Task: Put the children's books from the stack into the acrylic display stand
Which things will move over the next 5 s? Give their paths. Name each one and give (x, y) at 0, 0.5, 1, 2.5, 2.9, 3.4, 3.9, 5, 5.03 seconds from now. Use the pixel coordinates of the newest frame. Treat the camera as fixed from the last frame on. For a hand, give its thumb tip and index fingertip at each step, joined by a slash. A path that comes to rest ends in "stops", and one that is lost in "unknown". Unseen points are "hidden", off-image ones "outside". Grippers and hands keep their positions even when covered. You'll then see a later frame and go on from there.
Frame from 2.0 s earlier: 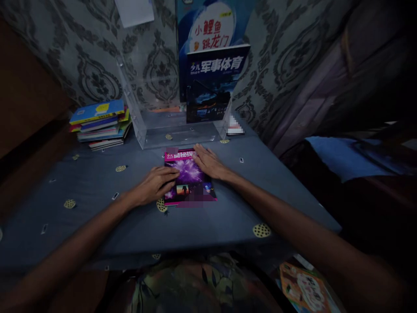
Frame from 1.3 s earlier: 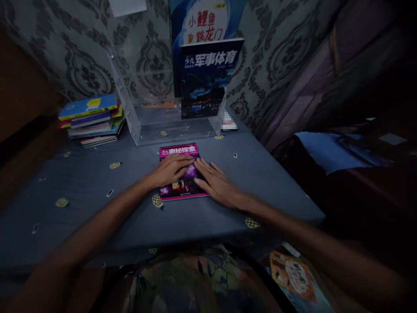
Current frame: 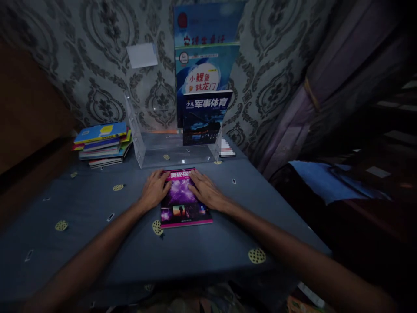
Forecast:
magenta children's book with purple burst cover: (184, 194) (182, 193) (185, 186) (190, 173) (200, 139) (209, 111) (209, 113) (205, 120) (205, 119)
left hand: (169, 180)/(170, 172) (166, 174)/(164, 167) (173, 168)/(173, 165) (175, 174)/(179, 159) (184, 145)/(187, 128) (187, 119)/(189, 108) (188, 121)/(187, 113) (188, 123)/(184, 124) (188, 123)/(183, 124)
right hand: (189, 187)/(187, 175) (190, 184)/(188, 172) (196, 171)/(194, 161) (211, 166)/(202, 162) (220, 138)/(214, 136) (234, 108)/(227, 109) (228, 114)/(224, 114) (224, 116)/(220, 116) (224, 116)/(220, 116)

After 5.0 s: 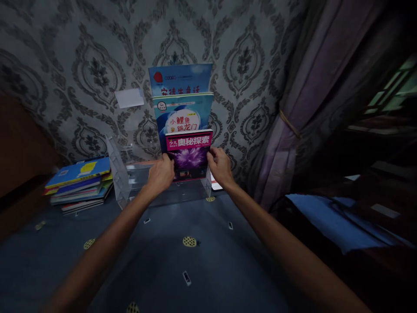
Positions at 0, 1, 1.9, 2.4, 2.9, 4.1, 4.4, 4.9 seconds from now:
left hand: (172, 161)/(168, 162) (173, 155)/(170, 161) (173, 155)/(167, 157) (173, 158)/(167, 158) (174, 160)/(167, 159) (103, 174)/(97, 168) (104, 173)/(97, 172) (107, 169)/(97, 176)
right hand: (207, 153)/(204, 152) (209, 131)/(205, 145) (204, 133)/(206, 143) (207, 144)/(205, 146) (208, 151)/(204, 148) (161, 239)/(153, 230) (160, 243)/(154, 235) (159, 245)/(157, 242)

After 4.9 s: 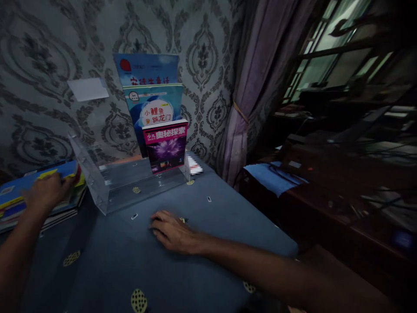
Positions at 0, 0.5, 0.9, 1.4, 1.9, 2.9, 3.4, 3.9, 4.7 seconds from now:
blue book with yellow heart cover: (38, 185) (30, 193) (22, 200) (29, 236) (53, 305) (139, 252) (141, 250) stops
right hand: (152, 233)/(149, 232) (153, 233)/(149, 233) (154, 230)/(146, 233) (155, 231)/(147, 232) (126, 253)/(119, 249) (122, 241)/(104, 233) (145, 222)/(139, 210) (155, 205)/(146, 199) (156, 206)/(145, 201)

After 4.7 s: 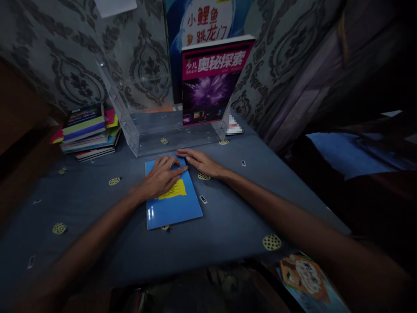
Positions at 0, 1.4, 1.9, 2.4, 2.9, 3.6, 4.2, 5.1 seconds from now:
blue book with yellow heart cover: (171, 190) (170, 188) (169, 189) (169, 190) (169, 199) (174, 251) (175, 177) (180, 180)
left hand: (178, 175)/(190, 168) (145, 177)/(151, 167) (143, 217)/(157, 207) (169, 239)/(183, 223) (169, 264)/(176, 219) (129, 303)/(141, 248) (154, 164)/(154, 158) (157, 168)/(156, 154)
right hand: (184, 158)/(174, 151) (181, 167)/(174, 156) (181, 167)/(172, 157) (179, 171)/(171, 161) (180, 184)/(172, 171) (212, 244)/(189, 216) (194, 189)/(198, 196) (163, 172)/(150, 168)

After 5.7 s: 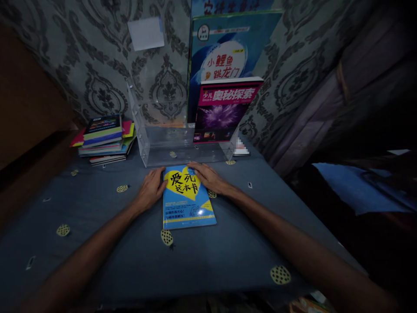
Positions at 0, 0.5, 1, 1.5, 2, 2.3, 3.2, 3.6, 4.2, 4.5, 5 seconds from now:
blue book with yellow heart cover: (186, 194) (185, 193) (185, 193) (185, 194) (185, 194) (179, 197) (176, 199) (177, 200) (179, 195) stops
left hand: (166, 180)/(167, 170) (165, 180)/(169, 173) (167, 179)/(170, 173) (170, 189)/(176, 185) (190, 186)/(186, 184) (211, 196)/(192, 187) (205, 191)/(196, 194) (177, 248)/(193, 207) (194, 232)/(197, 218) (192, 229)/(197, 218) (193, 236)/(193, 223)
right hand: (194, 172)/(185, 166) (194, 171)/(186, 165) (197, 173)/(188, 166) (197, 174)/(187, 167) (199, 168)/(190, 164) (203, 168)/(195, 164) (204, 176)/(199, 169) (201, 182)/(197, 174) (195, 184)/(191, 176) (193, 202)/(188, 188) (191, 221)/(187, 194)

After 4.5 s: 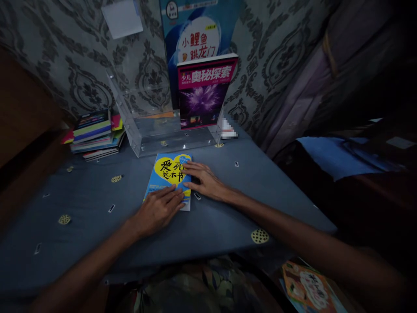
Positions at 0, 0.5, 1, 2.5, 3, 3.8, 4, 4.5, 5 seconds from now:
left hand: (181, 205)/(186, 196) (181, 210)/(183, 201) (158, 209)/(162, 195) (155, 167)/(157, 160) (170, 166)/(176, 157) (183, 184)/(194, 177) (185, 194)/(198, 188) (169, 181)/(179, 175) (145, 162)/(151, 149)
right hand: (183, 184)/(178, 172) (182, 200)/(178, 177) (184, 200)/(177, 174) (180, 159)/(174, 151) (182, 153)/(175, 148) (181, 154)/(174, 150) (181, 155)/(174, 150) (179, 161)/(174, 153) (154, 169)/(150, 164)

